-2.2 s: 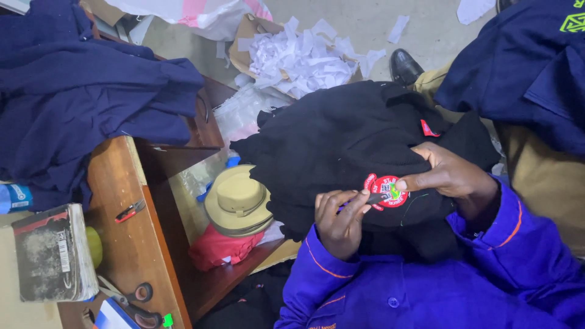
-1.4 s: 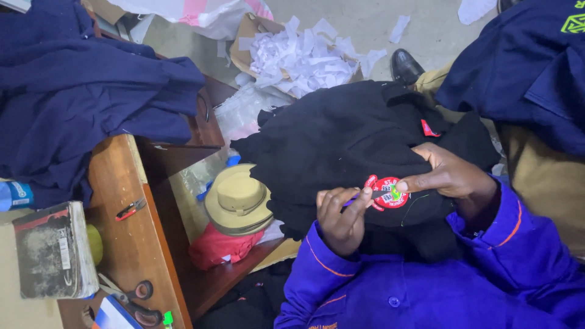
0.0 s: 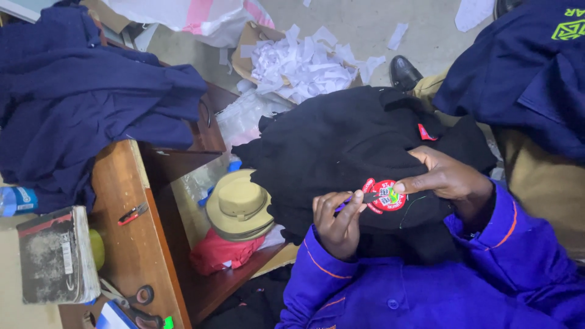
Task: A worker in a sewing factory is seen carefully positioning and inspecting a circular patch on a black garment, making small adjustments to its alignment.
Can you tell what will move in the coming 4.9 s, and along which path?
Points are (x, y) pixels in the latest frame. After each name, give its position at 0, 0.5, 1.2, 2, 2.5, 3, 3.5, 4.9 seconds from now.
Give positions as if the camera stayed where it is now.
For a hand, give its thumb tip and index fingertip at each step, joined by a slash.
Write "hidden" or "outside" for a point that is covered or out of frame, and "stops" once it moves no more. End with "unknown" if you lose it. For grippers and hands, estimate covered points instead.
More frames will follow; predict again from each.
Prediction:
purple-handled thread snips: (353, 202) (352, 203) (358, 213) (358, 216) (356, 212) (356, 206) (362, 207) (373, 227)
left hand: (363, 199)/(362, 194) (364, 205)/(363, 195) (370, 218)/(368, 204) (368, 216)/(367, 203) (371, 217)/(370, 201) (370, 210)/(369, 198) (373, 209)/(374, 201) (381, 227)/(369, 206)
right hand: (395, 190)/(380, 180) (387, 186)/(386, 181) (395, 169)/(376, 169) (395, 173)/(373, 167) (390, 174)/(376, 172) (382, 174)/(382, 169) (381, 176)/(380, 167) (407, 188)/(391, 181)

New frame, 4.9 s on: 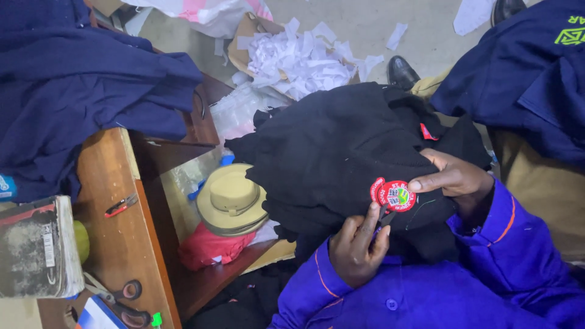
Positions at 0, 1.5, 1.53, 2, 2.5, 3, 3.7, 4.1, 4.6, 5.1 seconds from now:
purple-handled thread snips: (378, 227) (375, 217) (375, 217) (375, 218) (355, 199) (361, 200) (356, 200) stops
left hand: (385, 227)/(374, 206) (382, 219)/(369, 205) (382, 219)/(369, 205) (381, 221)/(367, 206) (368, 204)/(365, 184) (373, 208)/(372, 187) (367, 206)/(365, 184) stops
right hand: (412, 188)/(394, 180) (411, 183)/(387, 169) (410, 183)/(386, 169) (411, 185)/(388, 171) (408, 188)/(387, 167) (407, 187)/(389, 167) (406, 186)/(392, 167) (403, 191)/(392, 171) stops

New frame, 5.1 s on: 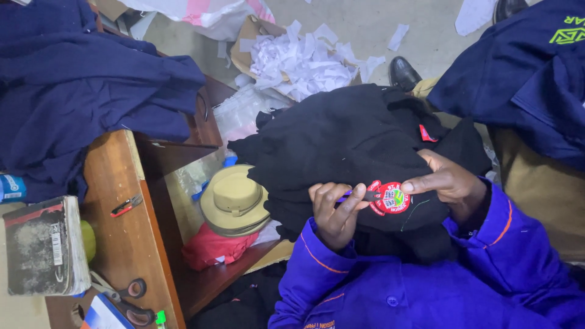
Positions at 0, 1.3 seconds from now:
right hand: (399, 185)/(394, 169) (404, 179)/(408, 169)

